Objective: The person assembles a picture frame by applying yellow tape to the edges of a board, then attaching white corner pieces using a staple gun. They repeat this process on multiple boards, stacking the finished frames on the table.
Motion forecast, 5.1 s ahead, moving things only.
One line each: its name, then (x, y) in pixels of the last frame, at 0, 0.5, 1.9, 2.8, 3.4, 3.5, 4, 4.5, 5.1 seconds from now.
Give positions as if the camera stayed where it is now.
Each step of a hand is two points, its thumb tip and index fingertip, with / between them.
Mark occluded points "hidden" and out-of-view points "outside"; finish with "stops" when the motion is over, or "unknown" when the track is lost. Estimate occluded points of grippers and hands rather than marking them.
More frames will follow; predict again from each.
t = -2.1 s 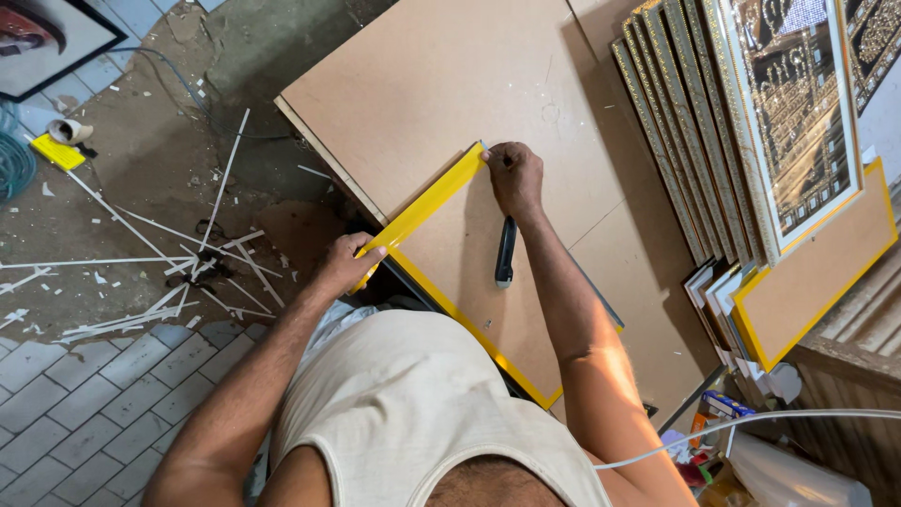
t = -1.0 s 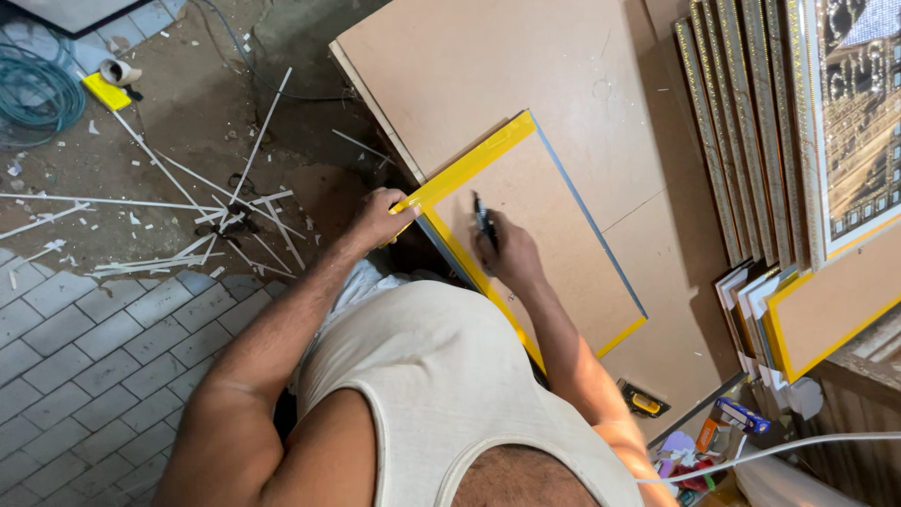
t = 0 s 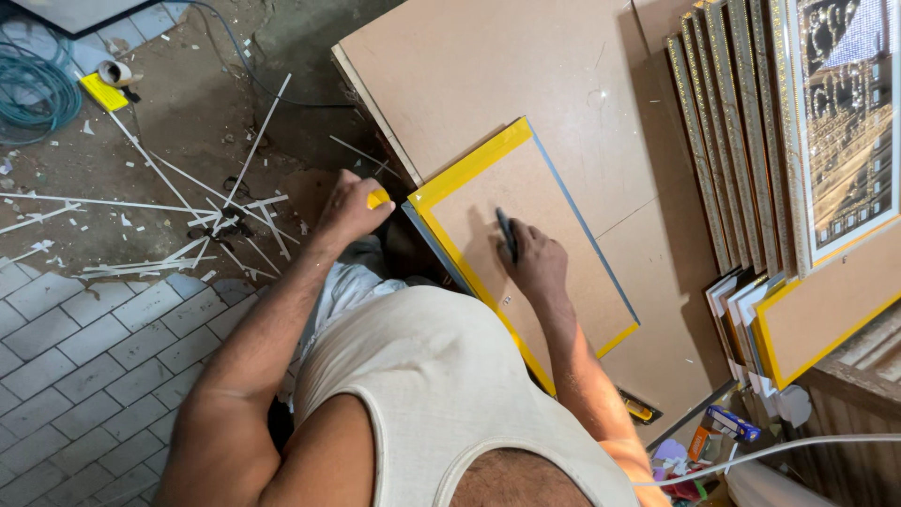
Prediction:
yellow tape roll: (376, 200) (403, 197) (422, 184) (532, 289) (355, 347) (333, 360) (100, 436) (67, 423) (23, 405)
left hand: (398, 199)/(385, 184) (438, 199)/(422, 170) (455, 190)/(435, 167) (530, 311)/(540, 290) (344, 364)/(365, 355) (322, 386)/(344, 372) (112, 487)/(139, 461) outside/(18, 470) (26, 430)/(57, 409)
right hand: (497, 243)/(510, 221) (441, 221)/(428, 195) (513, 153)/(532, 129) outside outside outside outside outside outside

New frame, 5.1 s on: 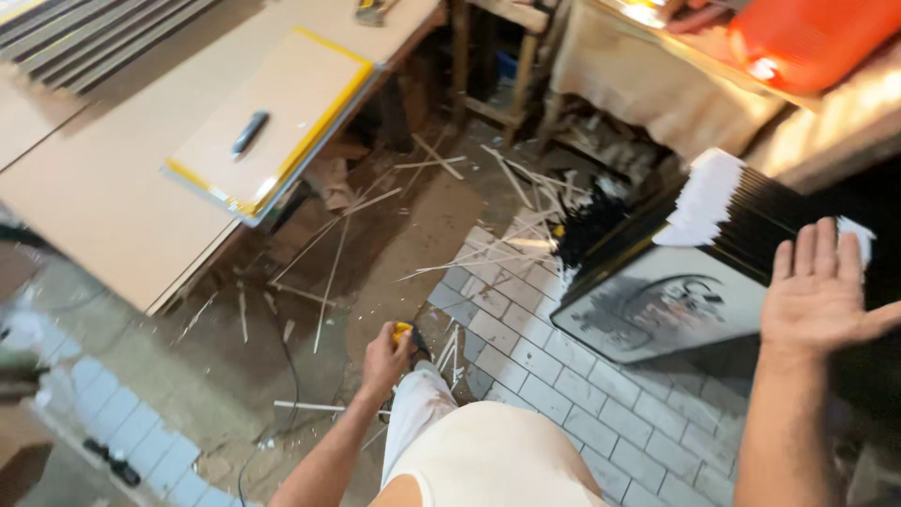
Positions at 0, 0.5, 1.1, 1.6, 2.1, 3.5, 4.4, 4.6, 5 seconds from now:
yellow tape roll: (401, 334) (329, 261) (289, 172) (279, 73) (178, 130) (200, 110) (151, 149) stops
left hand: (412, 322)/(406, 318) (318, 240)/(312, 237) (266, 133)/(261, 134) (260, 24)/outside (174, 66)/(168, 75) (184, 50)/(181, 57) (115, 98)/(121, 107) (116, 104)/(123, 109) (118, 107)/(127, 112)
right hand: outside/(848, 222) (373, 195)/(370, 192) (263, 127)/(262, 124) (246, 8)/(249, 5) outside (235, 35)/outside (218, 23)/outside stops

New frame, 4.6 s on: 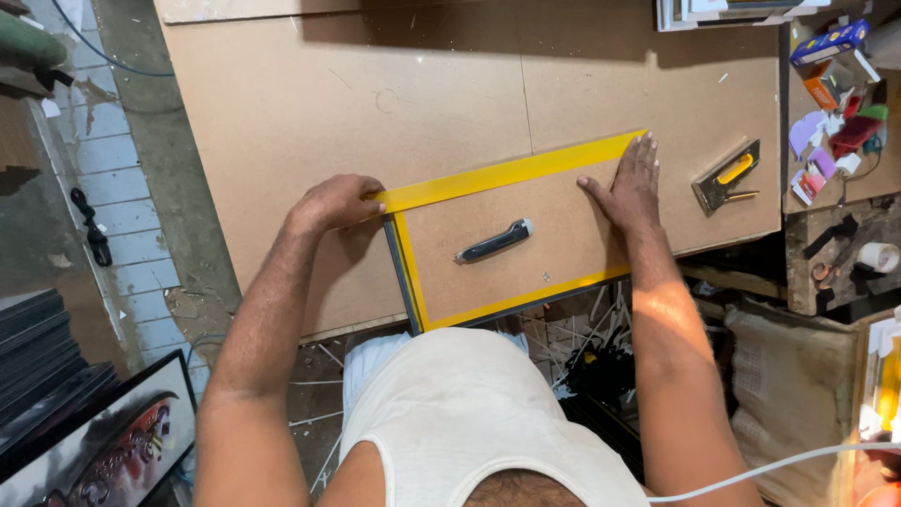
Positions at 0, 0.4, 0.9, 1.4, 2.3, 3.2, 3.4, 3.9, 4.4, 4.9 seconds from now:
yellow tape roll: (369, 201) (370, 200) (373, 197) (368, 196) (368, 199) (327, 192) stops
black utility knife: (496, 242) (496, 242) (496, 242) (471, 243) (396, 229) (461, 251) stops
left hand: (387, 206)/(387, 193) (386, 208)/(387, 196) (391, 209)/(389, 196) (384, 212)/(375, 208) (385, 212)/(377, 198) (441, 203)/(436, 187) (456, 191)/(450, 183) (455, 181)/(446, 184) (455, 184)/(445, 185) (495, 218)/(460, 202)
right hand: (569, 176)/(640, 125) (569, 175)/(639, 127) (354, 281)/(392, 199) (465, 263)/(473, 240) (382, 244)/(397, 236) (448, 225)/(445, 196) (525, 191)/(526, 167) (629, 151)/(629, 148) (543, 187)/(542, 168) (781, 182)/(788, 188)

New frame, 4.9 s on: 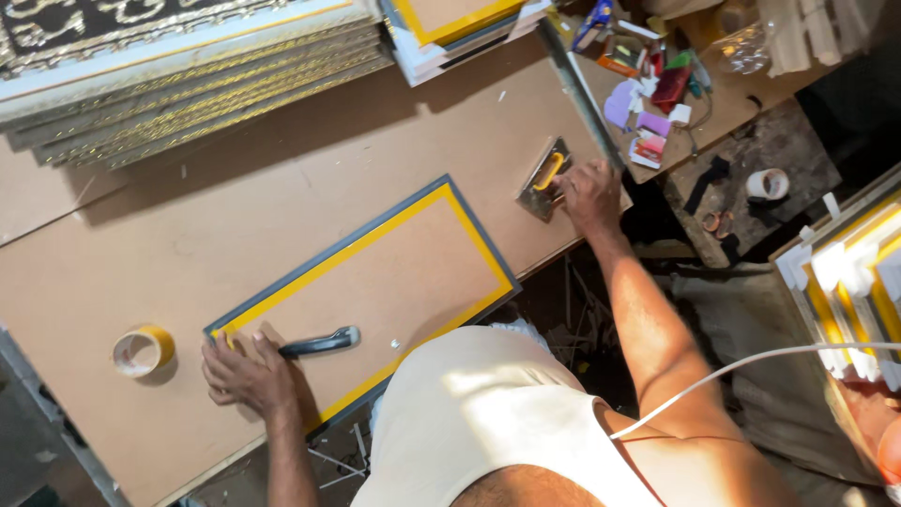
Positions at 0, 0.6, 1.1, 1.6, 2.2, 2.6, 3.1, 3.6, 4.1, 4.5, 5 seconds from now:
picture frame with yellow-taped backing board: (369, 299) (391, 298) (380, 294) (357, 310) (352, 278) (340, 280) (356, 291) (367, 329) (351, 322) stops
black utility knife: (318, 342) (484, 206) (503, 195) (503, 195) (503, 195) (503, 195) (503, 195) (503, 195) (503, 195) (481, 130) (481, 130)
white card corner piece: hidden hidden (662, 90) (588, 124) (483, 151) (479, 144) (517, 169) (500, 236) (466, 232) stops
left hand: (258, 328)/(213, 329) (545, 236)/(482, 195) (468, 320)/(460, 271) (441, 271)/(438, 234) (496, 155)/(483, 130) (480, 158)/(471, 144) (500, 199)/(496, 176) (418, 339)/(407, 320) (473, 280)/(449, 233) (480, 240)/(464, 229) (477, 242)/(463, 229)
right hand: (555, 177)/(566, 180) (652, 112)/(667, 89) (654, 93)/(653, 90) (616, 122)/(612, 120) (489, 160)/(492, 150) (487, 152)/(492, 136) (508, 179)/(511, 167) (502, 233)/(503, 223) (481, 235)/(469, 232) (483, 180)/(463, 183) (553, 209)/(551, 177)

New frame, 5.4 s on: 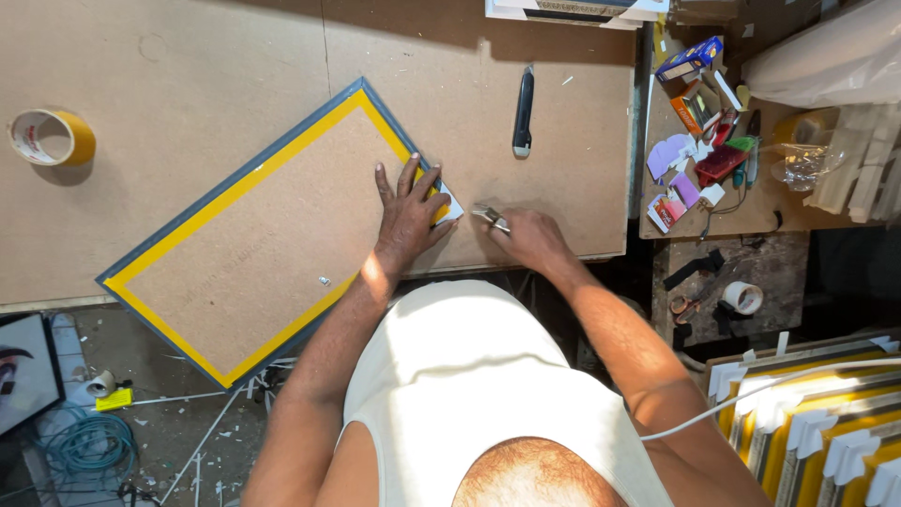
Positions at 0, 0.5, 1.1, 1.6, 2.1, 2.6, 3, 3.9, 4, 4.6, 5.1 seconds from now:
picture frame with yellow-taped backing board: (284, 234) (284, 234) (292, 230) (275, 332) (518, 215) (505, 182) (518, 202) (495, 200) (469, 208) (529, 323) (377, 226)
metal staple gun with yellow grip: (496, 220) (473, 224) (543, 184) stops
white card corner piece: (450, 206) (446, 205) (451, 214) hidden hidden hidden hidden hidden hidden hidden (276, 85)
white card corner piece: hidden hidden hidden hidden hidden (700, 158) (725, 55) (684, 76) (704, 86) (652, 326) (519, 227)
left hand: (455, 224)/(448, 203) (454, 225)/(447, 204) (189, 309)/(130, 324) outside (659, 239)/(671, 241) (726, 170)/(747, 146) (793, 132)/(851, 105) (783, 123)/(810, 84) (752, 148)/(794, 101) (612, 434)/(628, 381) (475, 286)/(477, 248)
right hand: (481, 226)/(499, 228) (452, 228)/(479, 225) (457, 241)/(458, 209) (466, 221)/(448, 196) (679, 154)/(708, 134) (708, 152)/(708, 142) (806, 75)/(816, 64) (765, 87)/(828, 34) (799, 105)/(882, 77) (693, 354)/(706, 313) (543, 234)/(533, 233)

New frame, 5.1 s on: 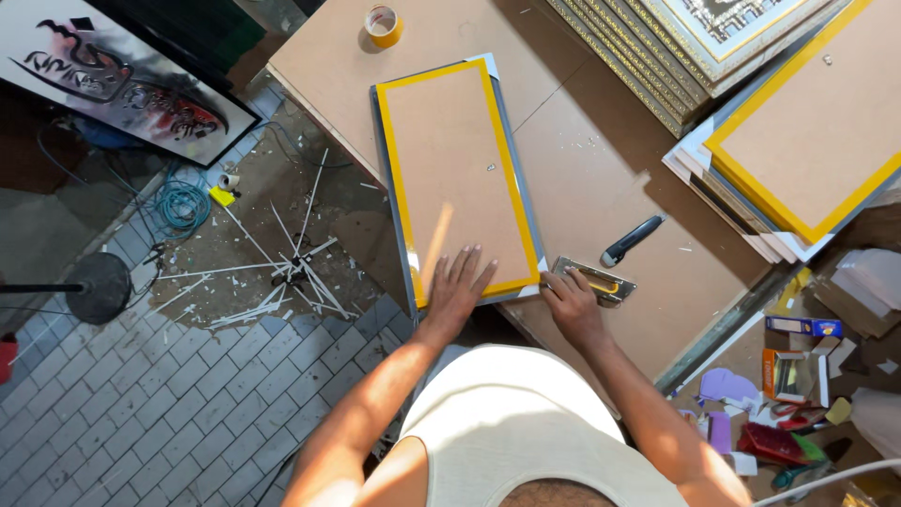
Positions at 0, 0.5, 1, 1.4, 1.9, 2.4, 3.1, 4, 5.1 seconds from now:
picture frame with yellow-taped backing board: (455, 183) (444, 166) (444, 166) (444, 166) (447, 168) (418, 182) (468, 190) (453, 129) (429, 120)
metal staple gun with yellow grip: (595, 283) (595, 283) (575, 300) (550, 295) (609, 302) (624, 303) stops
white card corner piece: hidden hidden hidden hidden hidden hidden (744, 397) (605, 214) (577, 211)
left hand: (470, 285)/(496, 255) (530, 289)/(544, 255) (535, 285)/(536, 264) (534, 286)/(534, 265) (459, 223)/(420, 189) (428, 240)/(410, 230) (481, 202)/(456, 191) (583, 212)/(594, 180) (555, 216)/(573, 200)
right hand: (546, 293)/(540, 285) (540, 287)/(535, 270) (565, 306)/(580, 302) (534, 293)/(556, 298) (555, 305)/(586, 287) (531, 289)/(523, 263) (704, 380)/(728, 391) (613, 243)/(627, 241) (563, 216)/(585, 212)

